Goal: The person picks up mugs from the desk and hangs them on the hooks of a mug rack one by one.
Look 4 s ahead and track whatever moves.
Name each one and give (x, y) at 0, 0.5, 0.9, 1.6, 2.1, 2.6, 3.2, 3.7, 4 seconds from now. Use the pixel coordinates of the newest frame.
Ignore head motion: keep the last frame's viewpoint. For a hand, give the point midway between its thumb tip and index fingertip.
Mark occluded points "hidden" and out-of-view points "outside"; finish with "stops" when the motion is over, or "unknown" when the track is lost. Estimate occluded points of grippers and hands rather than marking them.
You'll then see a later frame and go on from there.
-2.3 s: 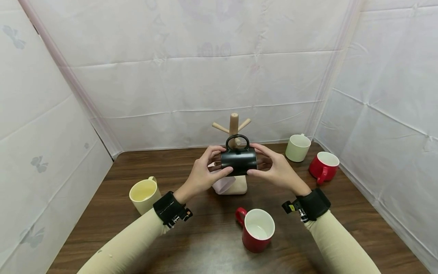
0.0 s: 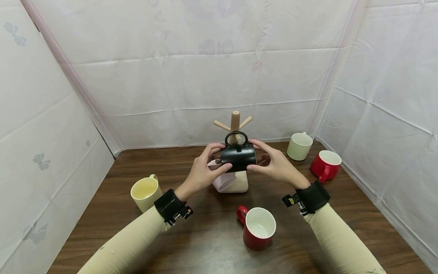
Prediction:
left hand: (221, 156) (219, 155) (214, 152) (228, 132) stops
right hand: (244, 155) (245, 155) (247, 157) (244, 157) (243, 159) (243, 160) (243, 160) (244, 164) unknown

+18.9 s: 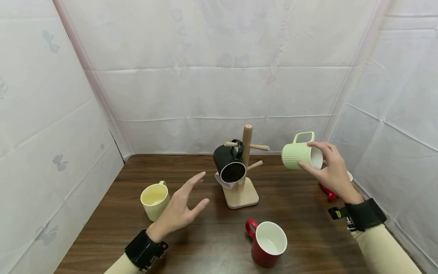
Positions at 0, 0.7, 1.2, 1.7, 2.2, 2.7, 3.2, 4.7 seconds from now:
pale green ribbed mug: (300, 156) (292, 171) (276, 184) (258, 195) (254, 199) (252, 198) (251, 197) (247, 200)
left hand: (200, 189) (212, 190) (220, 192) (234, 193) (234, 196) (234, 196) (234, 195) (231, 199)
right hand: (300, 155) (297, 177) (280, 191) (264, 203) (259, 207) (264, 195) (261, 197) (255, 198)

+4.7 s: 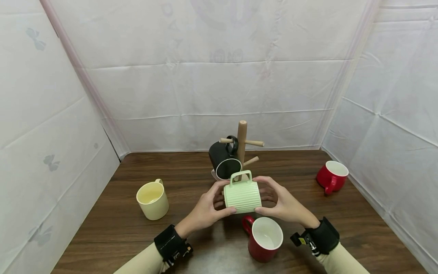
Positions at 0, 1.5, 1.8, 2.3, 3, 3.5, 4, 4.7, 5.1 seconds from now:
right hand: (251, 195) (245, 192) (244, 191) (245, 190) (245, 188) stops

